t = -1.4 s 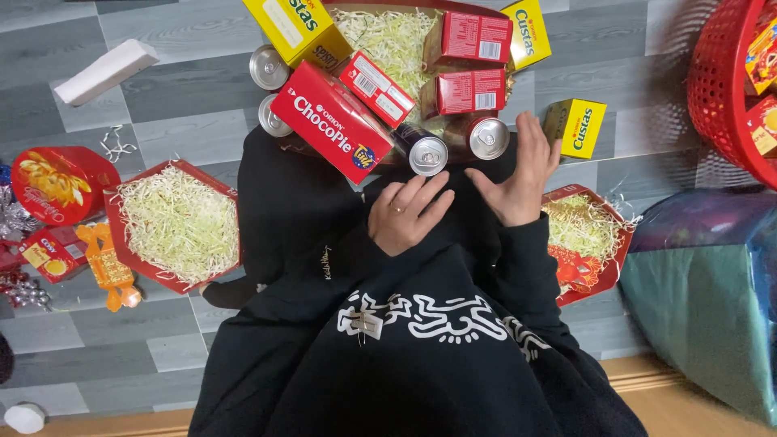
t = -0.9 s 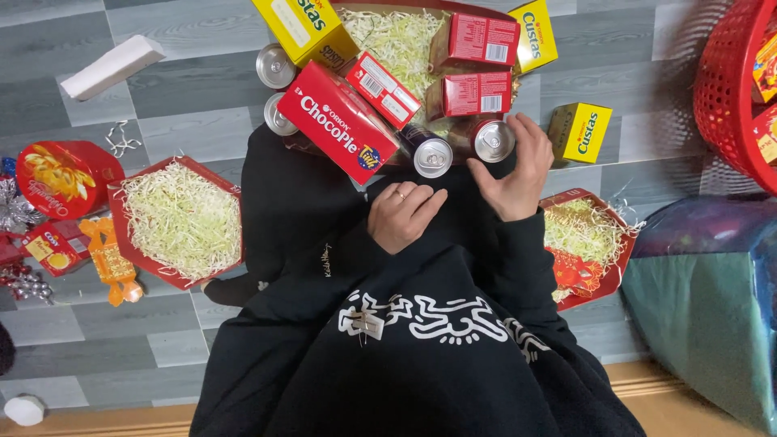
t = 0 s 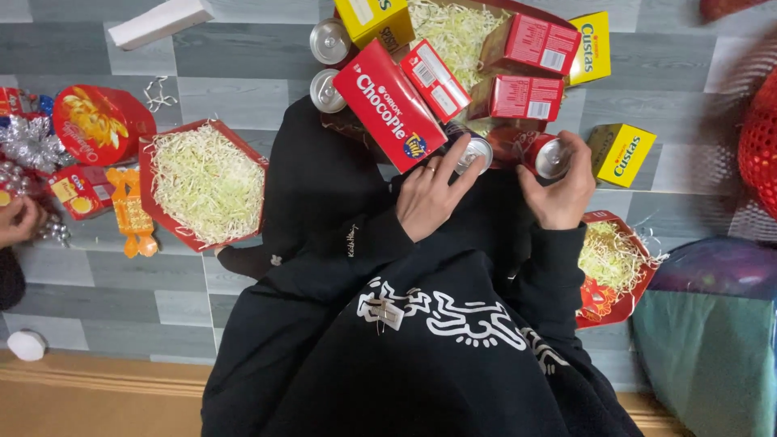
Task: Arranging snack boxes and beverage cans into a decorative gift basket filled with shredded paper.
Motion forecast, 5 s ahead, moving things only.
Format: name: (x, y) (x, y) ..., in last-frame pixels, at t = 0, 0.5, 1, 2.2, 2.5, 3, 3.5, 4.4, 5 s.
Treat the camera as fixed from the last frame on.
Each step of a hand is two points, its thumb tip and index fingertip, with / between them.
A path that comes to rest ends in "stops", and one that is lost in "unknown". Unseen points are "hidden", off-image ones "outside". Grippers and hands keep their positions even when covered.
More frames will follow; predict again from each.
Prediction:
red beverage can: (543, 154) (512, 163) (494, 158) (504, 162) (504, 161) (504, 158) (507, 158) (498, 165) (498, 165)
red Cosy Marie biscuit box: (517, 98) (517, 98) (517, 98) (523, 88) (514, 74) (540, 97) (570, 105) (559, 170) (533, 109)
left hand: (470, 169)/(481, 151) (475, 163)/(489, 136) (467, 159)/(478, 139) (485, 189)/(509, 161) (487, 189)/(511, 162) (490, 206)/(509, 174) (491, 199)/(506, 180) (455, 235)/(447, 178) (387, 170)/(314, 83)
right hand: (521, 168)/(563, 132) (490, 175)/(523, 139) (479, 178)/(498, 134) (536, 121)/(563, 76) (524, 103)/(560, 64) (555, 132)/(580, 82) (607, 141)/(618, 94) (566, 215)/(618, 156) (530, 157)/(593, 114)

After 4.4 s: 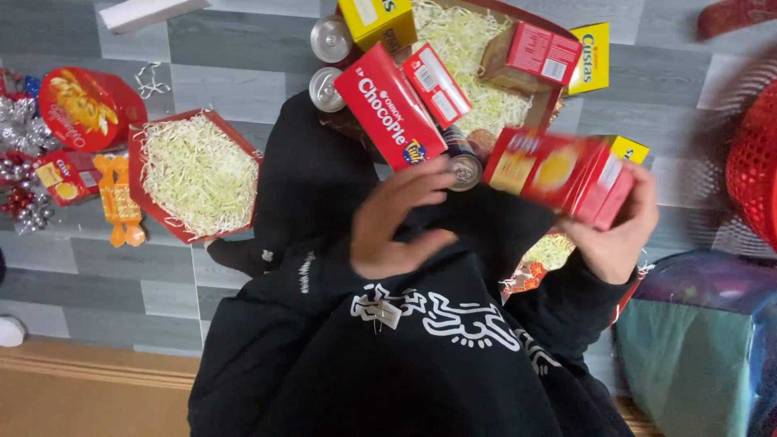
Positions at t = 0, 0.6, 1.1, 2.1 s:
red beverage can: (482, 144) (482, 144) (482, 144) (499, 164)
red Cosy Marie biscuit box: (559, 176) (537, 114) (563, 152) (577, 134)
left hand: (454, 238)/(449, 180) (388, 171)/(318, 79) (324, 169)/(306, 126) (472, 180)/(493, 165)
right hand: (563, 221)/(617, 164) (530, 162)/(596, 122) (555, 190)/(619, 146) (566, 171)/(628, 131)

